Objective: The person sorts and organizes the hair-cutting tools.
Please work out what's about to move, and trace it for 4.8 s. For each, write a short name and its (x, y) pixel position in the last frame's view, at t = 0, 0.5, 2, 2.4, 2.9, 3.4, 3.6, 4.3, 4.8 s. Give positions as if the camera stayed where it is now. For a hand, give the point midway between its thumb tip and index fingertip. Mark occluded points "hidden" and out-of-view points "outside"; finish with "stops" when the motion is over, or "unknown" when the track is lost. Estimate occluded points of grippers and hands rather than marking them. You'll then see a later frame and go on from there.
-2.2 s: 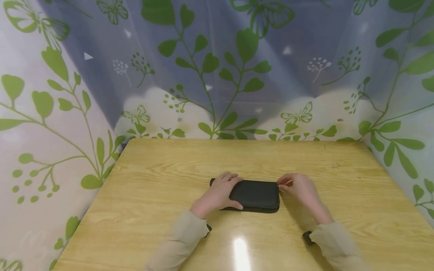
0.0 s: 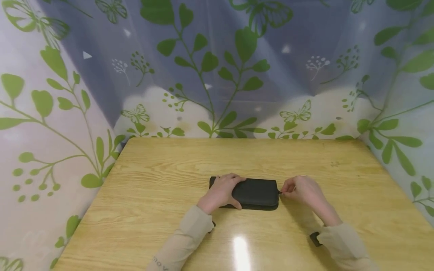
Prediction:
right hand: (281, 191) (279, 196) (271, 206) (267, 208) (263, 206) (256, 206) (253, 205) (246, 205) (243, 204)

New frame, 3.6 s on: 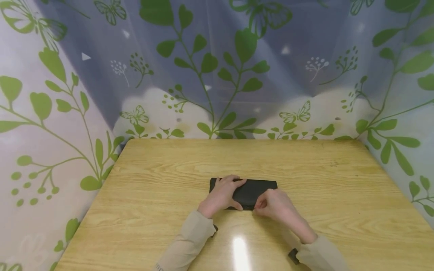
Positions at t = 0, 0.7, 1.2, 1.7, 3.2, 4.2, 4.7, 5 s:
left hand: (244, 190) (243, 190) (243, 190) (243, 191) (239, 204) (231, 206) (228, 207) (226, 206)
right hand: (254, 206) (247, 206) (243, 205) (245, 207) (249, 190) stops

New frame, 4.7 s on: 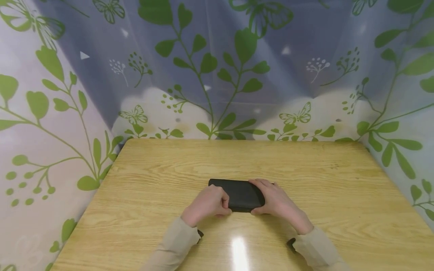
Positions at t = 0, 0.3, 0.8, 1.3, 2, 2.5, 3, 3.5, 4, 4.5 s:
left hand: (226, 208) (225, 208) (219, 208) (214, 206) (211, 205) (210, 204) (210, 204) (207, 203) (205, 200) (203, 198)

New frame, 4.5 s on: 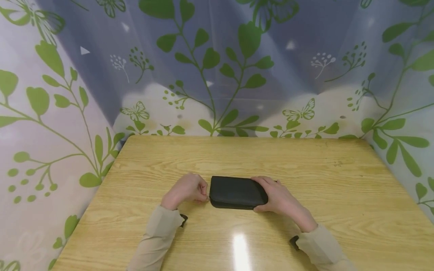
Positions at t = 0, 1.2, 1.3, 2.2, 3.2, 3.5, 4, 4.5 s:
left hand: (205, 195) (204, 189) (204, 189) (206, 184) (206, 181) (206, 180) (209, 181) (211, 179)

